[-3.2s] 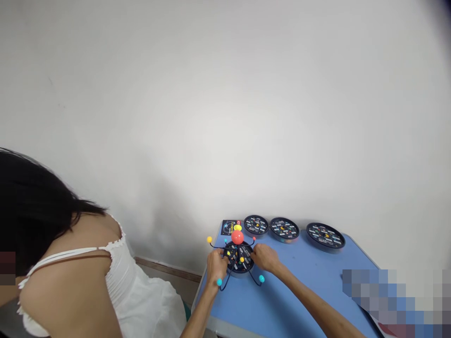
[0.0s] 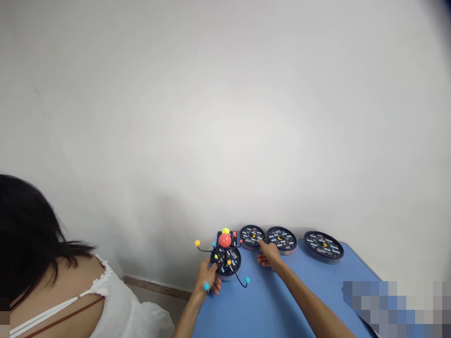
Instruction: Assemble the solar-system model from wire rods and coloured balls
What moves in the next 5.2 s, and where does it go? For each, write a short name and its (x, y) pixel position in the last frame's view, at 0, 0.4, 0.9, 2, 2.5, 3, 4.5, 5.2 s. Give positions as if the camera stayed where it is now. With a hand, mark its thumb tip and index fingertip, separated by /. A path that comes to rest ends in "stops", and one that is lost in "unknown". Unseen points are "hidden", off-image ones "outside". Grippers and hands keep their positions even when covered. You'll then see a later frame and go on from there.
assembled solar-system model: (225, 257) (225, 238) (226, 231) stops
black printed round lid: (252, 236) (254, 237) (257, 243) (262, 259) (263, 279) (273, 318) (285, 294) (307, 305)
clear tub of balls and rods: (252, 246) (253, 247) (256, 254) (262, 272) (265, 300) outside outside outside
left hand: (218, 258)/(220, 264) (221, 244)/(219, 245) (223, 236)/(222, 238) unknown
right hand: (255, 243)/(256, 246) (256, 242)/(258, 246) (259, 250)/(261, 255) (267, 264)/(270, 276) (278, 288)/(280, 299) (291, 327)/outside (283, 320)/(267, 269) outside/(289, 276)

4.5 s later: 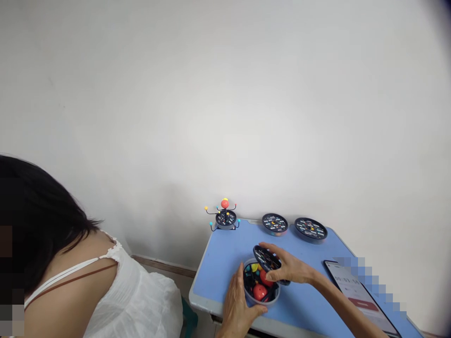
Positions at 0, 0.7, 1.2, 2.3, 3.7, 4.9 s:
black printed round lid: (271, 263) (288, 270) (275, 276) (230, 282) (288, 262) (272, 290)
clear tub of balls and rods: (260, 284) (270, 286) (272, 285) (272, 285) (279, 282) (236, 274)
left hand: (258, 312)/(240, 265) (268, 309)/(249, 262) (262, 309)/(246, 266) (213, 301)/(215, 287) (266, 298)/(273, 288) (221, 292)/(220, 273)
right hand: (266, 279)/(258, 245) (284, 297)/(276, 250) (274, 305)/(264, 254) (226, 318)/(222, 265) (285, 277)/(280, 244) (260, 295)/(258, 264)

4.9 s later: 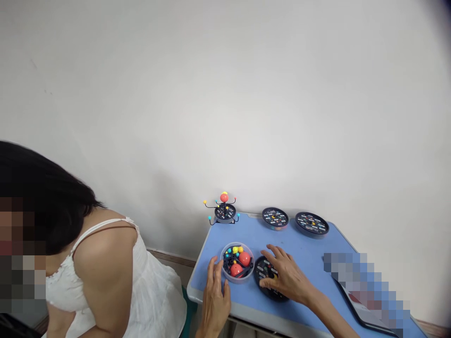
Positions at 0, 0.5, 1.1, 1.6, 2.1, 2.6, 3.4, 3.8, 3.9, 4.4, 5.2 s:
straight black rod: hidden hidden hidden hidden hidden hidden hidden (235, 249) (236, 244) (239, 253) (244, 245)
left hand: (222, 278)/(222, 260) (240, 279)/(225, 247) stops
right hand: (260, 282)/(259, 254) (246, 266)/(244, 269) (248, 251)/(244, 255) (244, 258)/(239, 258) (249, 250)/(239, 247) (248, 255)/(238, 254) (239, 255)/(233, 258) (236, 245)/(232, 247) (237, 240)/(236, 244) (238, 245)/(240, 251) (247, 252)/(251, 258)

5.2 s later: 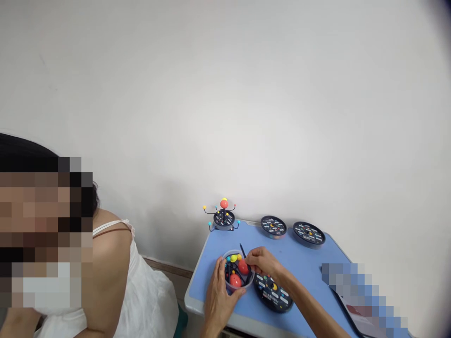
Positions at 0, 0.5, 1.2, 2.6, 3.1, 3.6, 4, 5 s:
straight black rod: (244, 253) (253, 254) hidden hidden hidden hidden (244, 250) (284, 301)
left hand: (238, 287)/(226, 258) (238, 287)/(226, 259) (239, 288)/(226, 258) (236, 290)/(224, 257) (237, 294)/(224, 259) (237, 292)/(225, 259) (238, 289)/(226, 258) (275, 315)/(280, 308)
right hand: (247, 261)/(252, 268) (253, 259)/(258, 267) (255, 266)/(248, 272) (237, 266)/(236, 264) (244, 258)/(241, 261) (237, 266)/(234, 270) (243, 246)/(246, 250) (286, 295)/(285, 293)

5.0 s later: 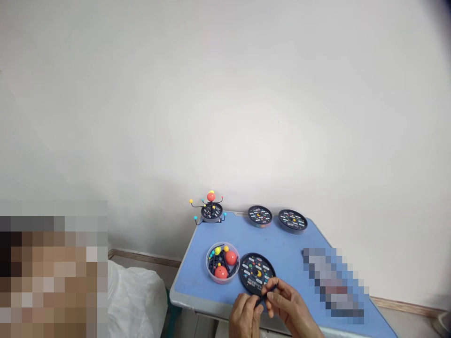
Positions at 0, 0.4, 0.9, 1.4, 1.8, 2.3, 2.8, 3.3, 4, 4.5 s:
straight black rod: (266, 294) (268, 288) (265, 263) (260, 266) stops
left hand: (257, 307)/(263, 298) (257, 298)/(264, 298) (252, 295)/(244, 279) (254, 290)/(247, 276) (255, 291)/(248, 280) (257, 291)/(247, 278) (221, 273)/(206, 256) (223, 272)/(209, 251) (210, 250)/(214, 253) (221, 246)/(217, 240)
right hand: (267, 289)/(267, 286) (263, 293)/(261, 291) (259, 262)/(260, 264) (260, 270)/(255, 272) (260, 270)/(256, 274) (261, 267)/(257, 266) (230, 254)/(230, 263) (227, 254)/(225, 257) (249, 287)/(246, 295) (251, 295)/(254, 307)

